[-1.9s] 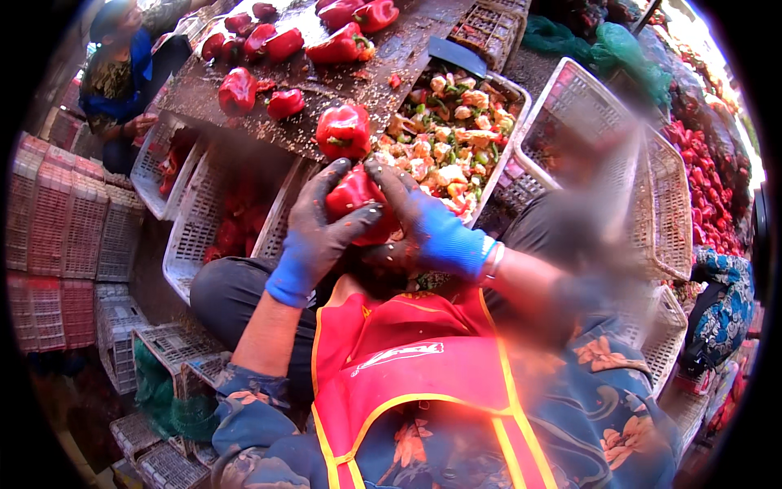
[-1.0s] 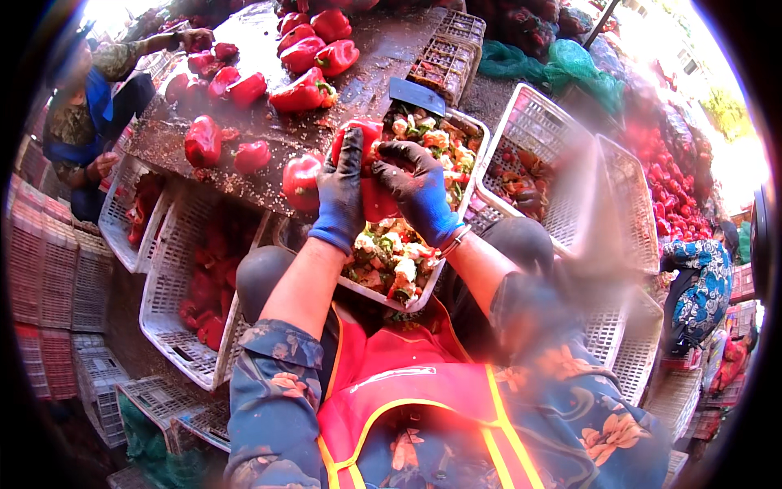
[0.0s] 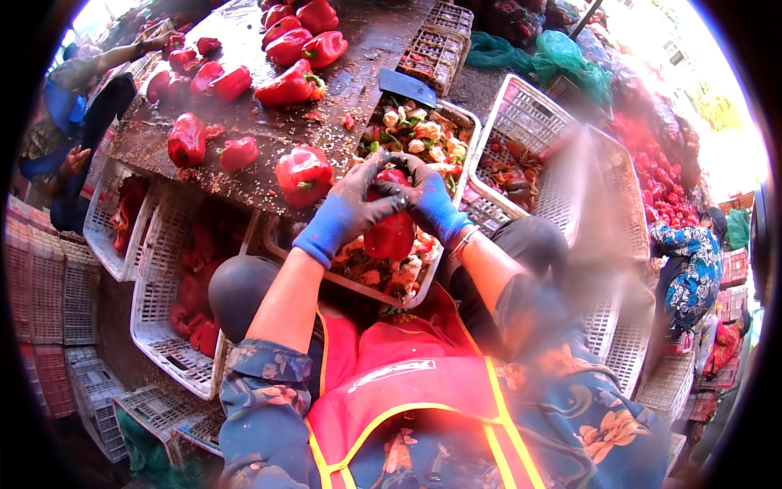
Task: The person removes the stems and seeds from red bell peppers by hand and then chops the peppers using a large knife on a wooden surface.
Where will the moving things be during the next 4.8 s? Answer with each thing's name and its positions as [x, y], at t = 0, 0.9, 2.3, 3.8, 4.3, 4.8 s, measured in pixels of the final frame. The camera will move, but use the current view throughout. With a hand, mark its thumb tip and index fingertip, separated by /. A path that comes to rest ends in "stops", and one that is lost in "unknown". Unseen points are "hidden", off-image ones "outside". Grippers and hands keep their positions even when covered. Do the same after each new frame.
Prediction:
large red bell pepper: [389, 218] [386, 222] [389, 208] [174, 268] stops
round red bell pepper: [304, 176] [304, 176] [304, 176] [298, 154] [309, 164] [359, 167]
left hand: [400, 196]/[389, 155] [386, 199]/[380, 159] [413, 219]/[391, 174] [257, 139]/[234, 115] [302, 180]/[267, 135] [359, 159]/[347, 140]
right hand: [381, 180]/[380, 161] [380, 205]/[371, 171] [400, 186]/[404, 173] [416, 170]/[417, 143] [308, 190]/[295, 140] [355, 172]/[353, 140]

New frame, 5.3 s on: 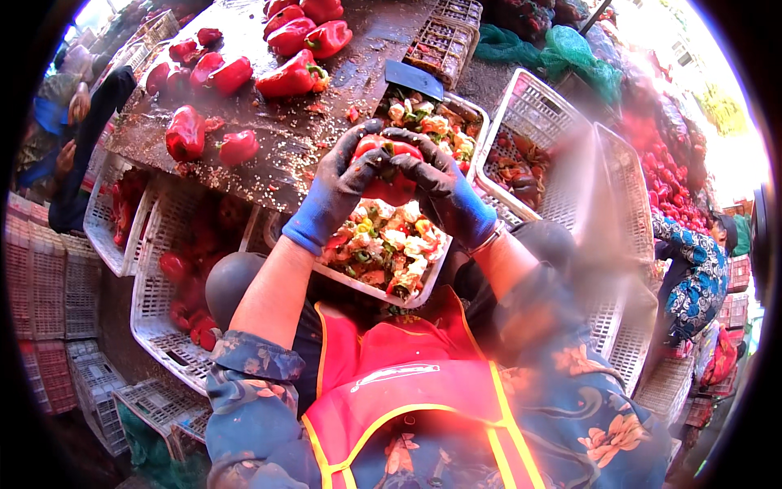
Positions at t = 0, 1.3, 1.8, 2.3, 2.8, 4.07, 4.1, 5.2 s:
round red bell pepper: [389, 165] [378, 156] [421, 161] [382, 181] [404, 170] hidden hidden hidden
small red bell pepper: [238, 147] [238, 147] [238, 147] [238, 147] [238, 147] [242, 148] [243, 147] [427, 131]
left hand: [383, 154]/[381, 128] [337, 121]/[358, 119] [236, 118]/[216, 111] [392, 204]/[376, 168] [344, 140]/[362, 150] [305, 179]/[304, 168] [304, 181]/[303, 169] [372, 177]/[373, 199]
right hand: [403, 158]/[386, 136] [384, 147]/[389, 144] [440, 132]/[435, 128] [383, 167]/[376, 159] [430, 145]/[416, 137] [256, 160]/[242, 129] [258, 157]/[244, 129] [423, 129]/[418, 116]

